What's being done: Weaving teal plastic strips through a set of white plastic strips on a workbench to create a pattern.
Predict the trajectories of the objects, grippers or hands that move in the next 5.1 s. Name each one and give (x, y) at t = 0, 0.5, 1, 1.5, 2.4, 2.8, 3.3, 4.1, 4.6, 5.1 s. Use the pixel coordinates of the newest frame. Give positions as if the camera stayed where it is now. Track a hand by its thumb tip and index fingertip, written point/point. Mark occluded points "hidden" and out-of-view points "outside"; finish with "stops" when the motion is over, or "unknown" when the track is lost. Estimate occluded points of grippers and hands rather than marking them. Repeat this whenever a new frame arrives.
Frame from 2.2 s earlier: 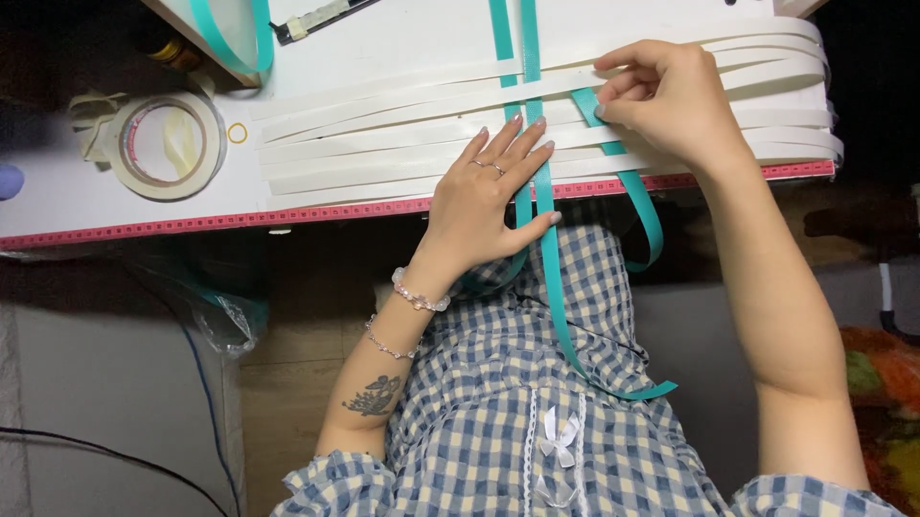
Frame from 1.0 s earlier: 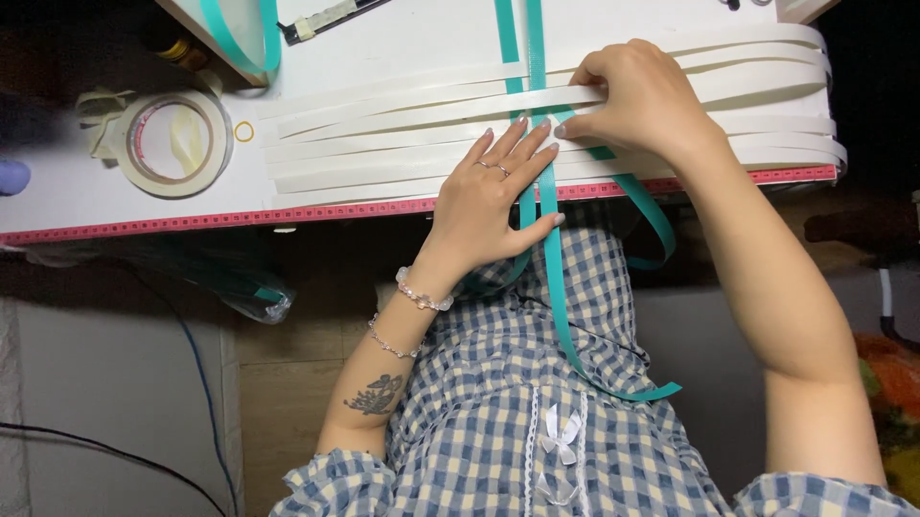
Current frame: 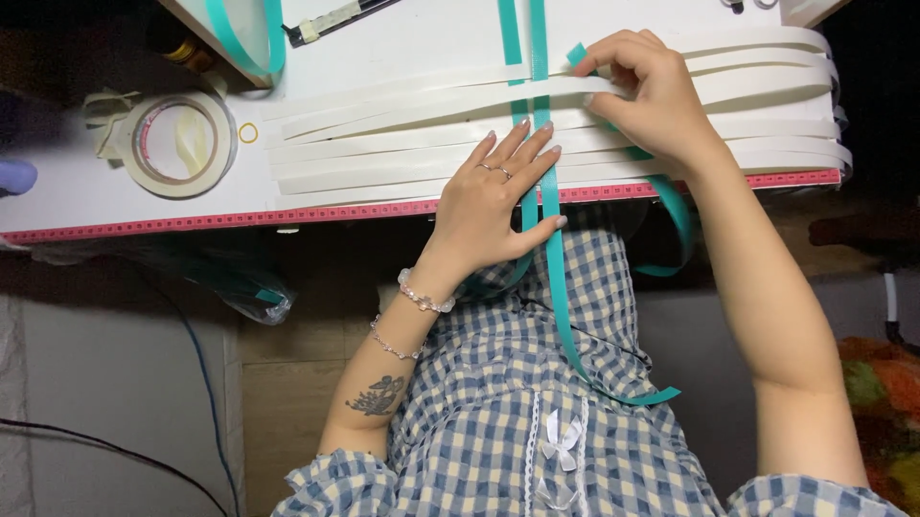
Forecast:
teal plastic strip: (676, 205) (662, 218) (673, 227) (670, 209) (671, 217) (670, 224) (667, 208) stops
white plastic strip: (559, 86) (559, 102) (560, 115) (557, 101) (560, 110) (573, 103) stops
white plastic strip: (558, 66) (558, 66) (558, 66) (558, 66) (558, 66) (558, 66) (558, 66) (558, 66) (575, 62) (577, 55)
left hand: (564, 216)/(561, 147) (563, 216)/(560, 147) (563, 217)/(559, 148) (563, 217)/(560, 148) (564, 218)/(560, 148) (563, 216)/(561, 149) (574, 211)/(561, 144) (586, 198)/(577, 92) (595, 185)/(596, 91) (596, 179)/(595, 91)
right hand: (597, 98)/(576, 78) (607, 68)/(620, 37) (605, 79)/(588, 74) (603, 75)/(592, 61) (614, 80)/(588, 86) (611, 75)/(589, 68) (597, 86)/(582, 81) (596, 89)/(596, 73) (619, 63)/(605, 45) (591, 74)/(598, 52)

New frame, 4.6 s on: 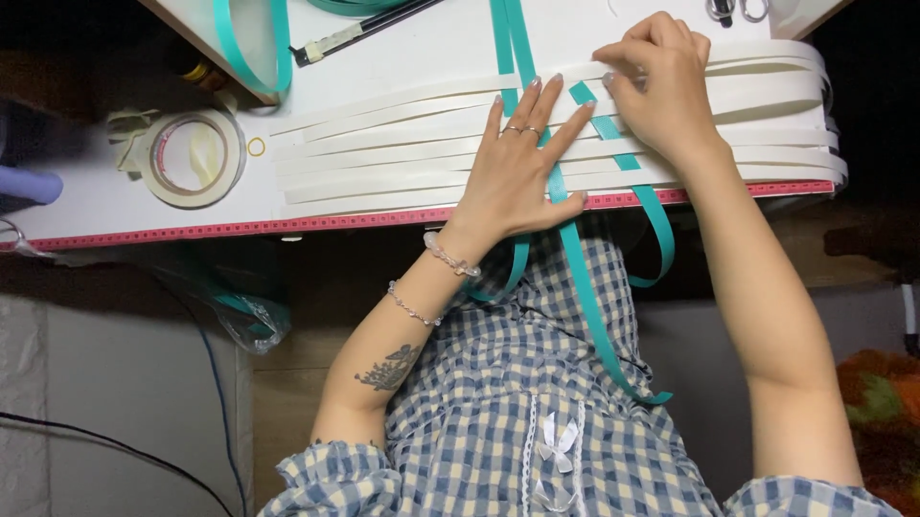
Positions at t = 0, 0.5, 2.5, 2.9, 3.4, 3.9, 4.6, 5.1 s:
teal plastic strip: (655, 213) (656, 214) hidden (644, 200) (568, 219) (555, 225) (571, 211) (560, 221)
left hand: (589, 191)/(588, 101) (590, 185)/(588, 101) (592, 184)/(590, 106) (598, 184)/(589, 102) (585, 169)/(571, 95) (585, 171)/(565, 106) stops
right hand: (612, 73)/(598, 56) (585, 84)/(591, 63) unknown

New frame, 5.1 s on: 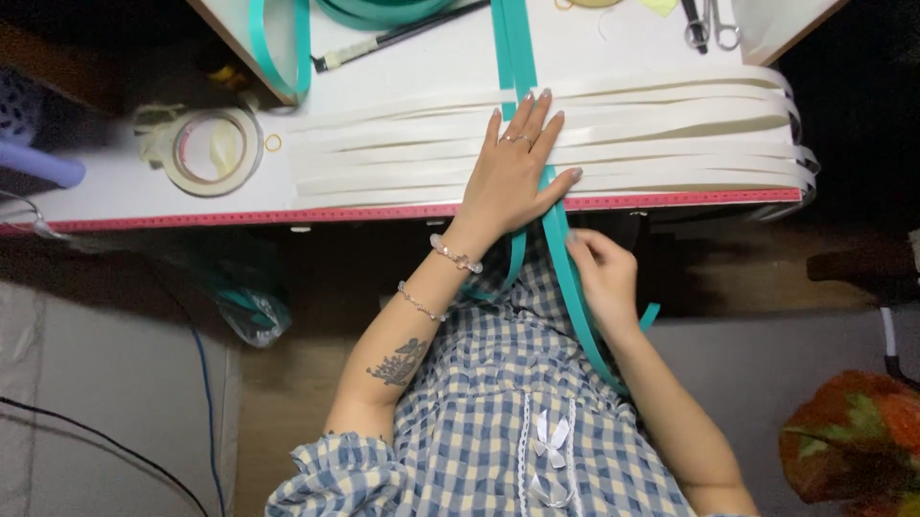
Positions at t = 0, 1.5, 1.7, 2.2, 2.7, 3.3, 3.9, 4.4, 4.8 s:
white plastic strip: (555, 89) (555, 89) (555, 89) (555, 89) (555, 89) (555, 89) (555, 89) (555, 89) (474, 92)
left hand: (579, 172)/(561, 113) (570, 206)/(548, 125) (535, 214)/(521, 156) (551, 229)/(541, 180) (551, 228)/(544, 182) (556, 230)/(549, 175) (558, 227)/(544, 176) (381, 160)/(381, 146) (351, 120)/(360, 113)
right hand: (572, 238)/(564, 237) (563, 262)/(554, 260) (560, 260)/(552, 260) (566, 253)/(554, 259) (560, 257)/(541, 254) (546, 264)/(527, 266) (503, 123)/(488, 75) (490, 128)/(490, 73) (490, 130)/(488, 75)

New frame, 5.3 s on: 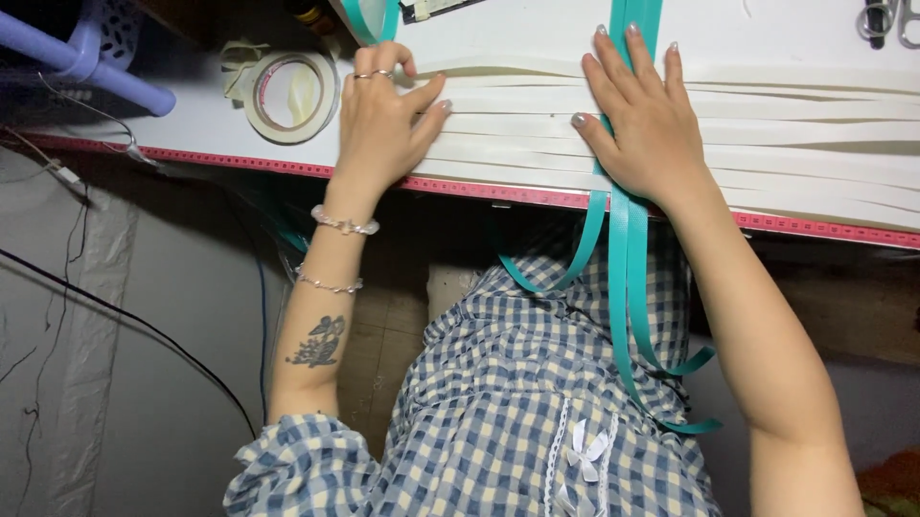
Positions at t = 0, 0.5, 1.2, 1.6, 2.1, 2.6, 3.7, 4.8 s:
left hand: (442, 100)/(440, 85) (441, 98)/(429, 81) (482, 90)/(461, 83) (520, 80)/(501, 77) (506, 74)/(486, 74) (396, 75)/(395, 76) (383, 88)/(362, 83) (502, 209)/(440, 135)

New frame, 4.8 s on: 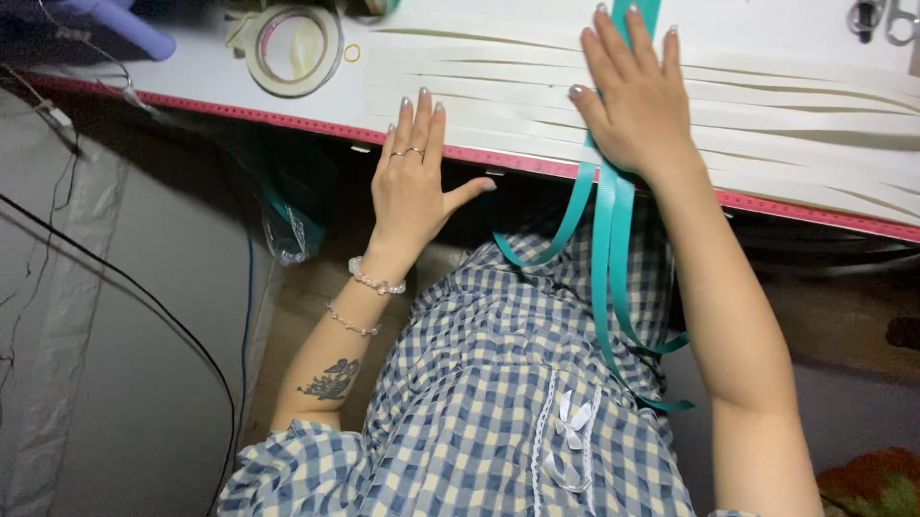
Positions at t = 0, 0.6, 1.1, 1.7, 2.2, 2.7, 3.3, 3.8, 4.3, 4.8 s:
left hand: (497, 184)/(441, 105) (541, 127)/(507, 44) (475, 99)/(438, 32) (462, 94)/(433, 41) (455, 88)/(443, 40) (451, 90)/(452, 49) (609, 127)/(611, 61) (607, 130)/(629, 78) (609, 128)/(621, 68) (610, 131)/(615, 66)
right hand: (571, 88)/(585, 28) (569, 94)/(583, 33) (570, 95)/(584, 36) (572, 93)/(583, 51) (574, 95)/(586, 59) (573, 100)/(586, 47) (661, 75)/(666, 6) (623, 218)/(629, 177) (620, 242)/(614, 242) (661, 106)/(663, 71)

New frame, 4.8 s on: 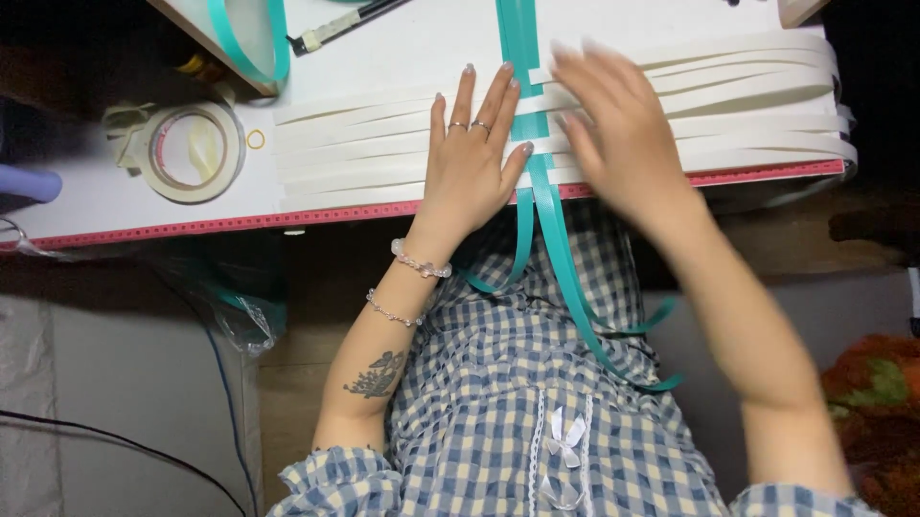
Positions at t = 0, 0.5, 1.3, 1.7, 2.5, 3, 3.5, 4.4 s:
teal plastic strip: (555, 205) (576, 206) (589, 205) (589, 205) (589, 205) (589, 205) (589, 205) (563, 209)
left hand: (530, 144)/(517, 80) (531, 145)/(514, 79) (552, 159)/(534, 83) stops
right hand: (567, 116)/(559, 83) (542, 93)/(533, 40) (574, 131)/(564, 96) (567, 331)/(588, 334) (498, 242)/(494, 255) (486, 228)/(465, 222) (571, 314)/(559, 300) (570, 257)/(557, 279)

